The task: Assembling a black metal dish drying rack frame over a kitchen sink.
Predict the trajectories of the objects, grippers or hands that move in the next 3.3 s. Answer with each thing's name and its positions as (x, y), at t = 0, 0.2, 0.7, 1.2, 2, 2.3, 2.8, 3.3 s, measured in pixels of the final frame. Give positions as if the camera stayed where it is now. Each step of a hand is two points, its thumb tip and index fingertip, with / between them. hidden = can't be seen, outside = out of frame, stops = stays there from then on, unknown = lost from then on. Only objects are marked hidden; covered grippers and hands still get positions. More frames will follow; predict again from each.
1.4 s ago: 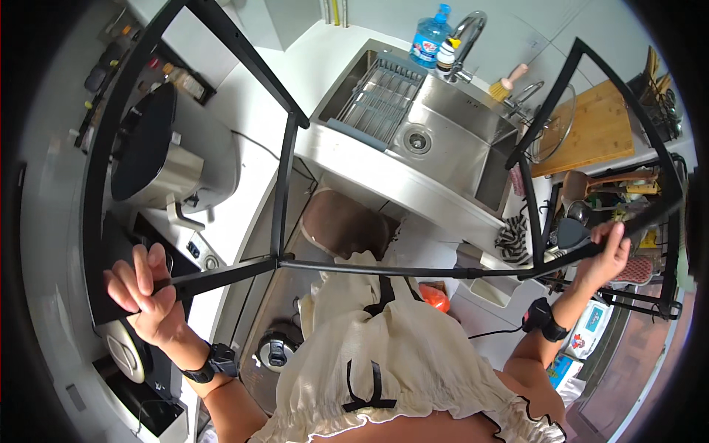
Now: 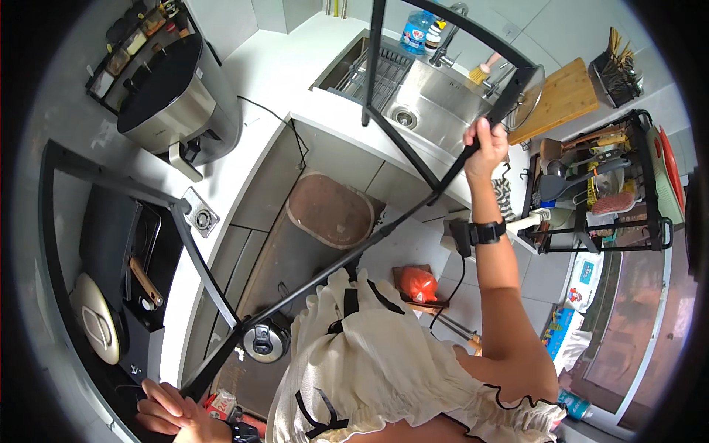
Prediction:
black metal dish rack frame: (346, 258) (351, 246) (333, 232) (331, 245) (330, 256) (311, 255) (306, 279) (278, 373)
left hand: (172, 406)/(161, 403) (203, 394)/(187, 410) (234, 386)/(221, 406) unknown
right hand: (483, 121)/(480, 129) (464, 103)/(460, 108) (481, 88)/(533, 100) (268, 126)/(258, 121) (302, 153)/(300, 157) (440, 212)/(443, 210) (479, 114)/(481, 125) (548, 152)/(547, 161)

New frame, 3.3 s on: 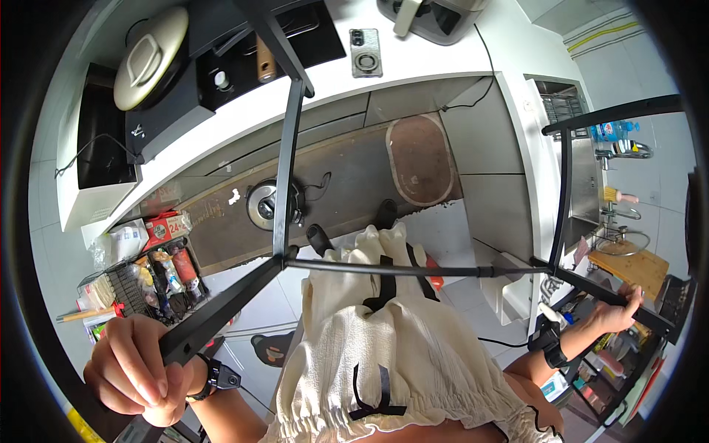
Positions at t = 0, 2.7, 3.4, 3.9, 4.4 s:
black metal dish rack frame: (404, 270) (34, 297) (53, 247) (56, 237) (63, 224)

